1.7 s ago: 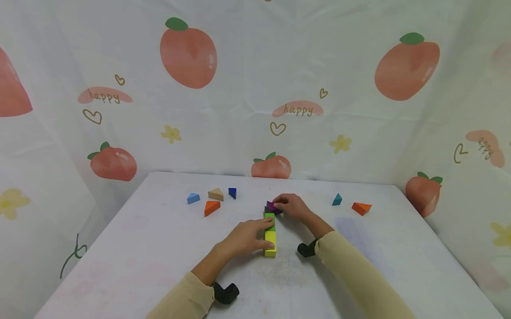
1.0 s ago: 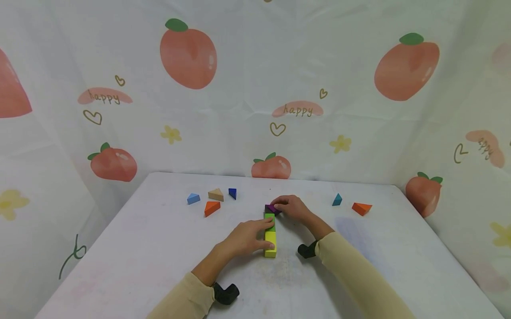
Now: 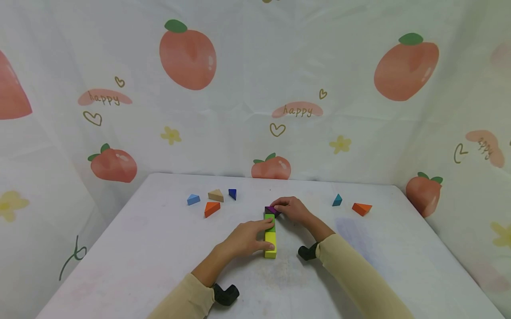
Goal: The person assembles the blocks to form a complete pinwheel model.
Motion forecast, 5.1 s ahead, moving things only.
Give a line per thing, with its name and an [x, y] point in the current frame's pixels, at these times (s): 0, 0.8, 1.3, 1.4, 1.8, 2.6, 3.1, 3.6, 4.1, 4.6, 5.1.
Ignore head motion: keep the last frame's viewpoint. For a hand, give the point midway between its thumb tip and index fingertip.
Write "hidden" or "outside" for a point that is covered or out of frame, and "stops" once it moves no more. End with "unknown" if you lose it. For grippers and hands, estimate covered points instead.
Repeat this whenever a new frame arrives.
teal triangular block: [337, 201] [337, 201] [337, 201] [337, 201] [337, 201] [337, 201] [336, 201] [329, 199] [317, 194] [300, 190] [284, 191]
right hand: [271, 208] [275, 205] [289, 201] [293, 200] [313, 196] [332, 197] [335, 201] [329, 199] [317, 194] [298, 190] [281, 192]

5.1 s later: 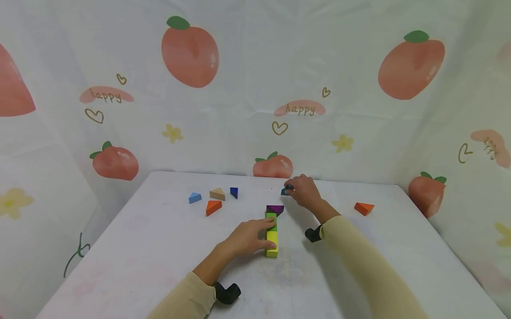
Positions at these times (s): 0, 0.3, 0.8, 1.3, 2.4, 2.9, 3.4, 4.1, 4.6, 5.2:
teal triangular block: [286, 191] [278, 195] [275, 199] [275, 200] stops
right hand: [283, 191] [276, 195] [272, 199] [275, 194] [270, 200] [270, 201] [272, 200] [297, 187] [318, 184] [342, 196]

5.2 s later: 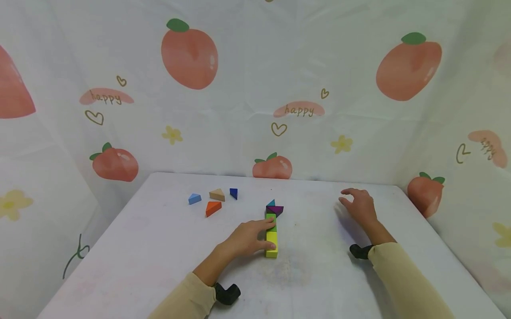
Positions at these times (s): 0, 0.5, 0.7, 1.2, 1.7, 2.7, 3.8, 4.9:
orange triangular block: [363, 208] [363, 208] [363, 208] [358, 207] [354, 205] [323, 193] [292, 191] [285, 196]
right hand: [341, 196] [352, 204] [355, 207] [357, 208] [352, 204] [321, 194] [289, 193] [284, 195]

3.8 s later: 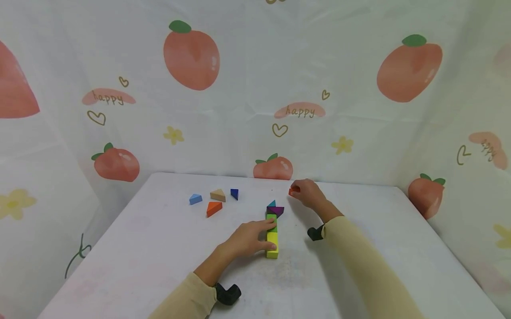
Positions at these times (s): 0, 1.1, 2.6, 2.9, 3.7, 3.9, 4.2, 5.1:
orange triangular block: [293, 191] [286, 196] [279, 196] [277, 195] [271, 197] stops
right hand: [290, 193] [285, 196] [282, 191] [279, 191] [271, 194] [271, 195] stops

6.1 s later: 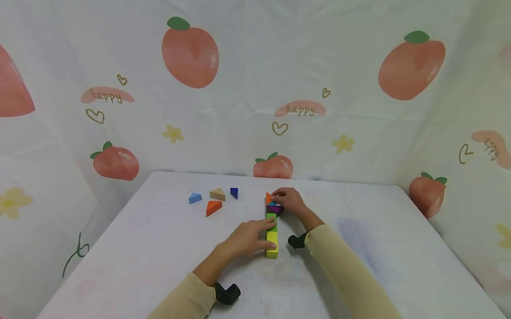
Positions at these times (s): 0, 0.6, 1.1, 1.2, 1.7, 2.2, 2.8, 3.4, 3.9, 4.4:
left hand: [274, 237] [274, 237] [275, 236] [274, 236] [274, 235] [275, 235] [266, 226] [247, 208] [237, 199] [234, 194]
right hand: [269, 198] [274, 195] [279, 196] [280, 196] [282, 199] [282, 205] [273, 228] [268, 233] stops

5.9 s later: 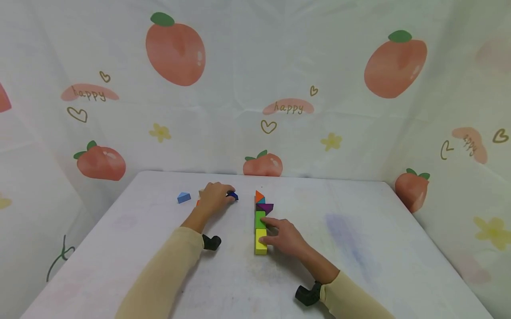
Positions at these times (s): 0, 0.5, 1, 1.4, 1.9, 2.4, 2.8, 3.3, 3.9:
dark blue triangular block: [233, 195] [243, 199] [246, 201] [247, 201] [249, 202] stops
left hand: [231, 197] [243, 200] [243, 199] [243, 199] [247, 199] [249, 199] [250, 198] [250, 198] [242, 193]

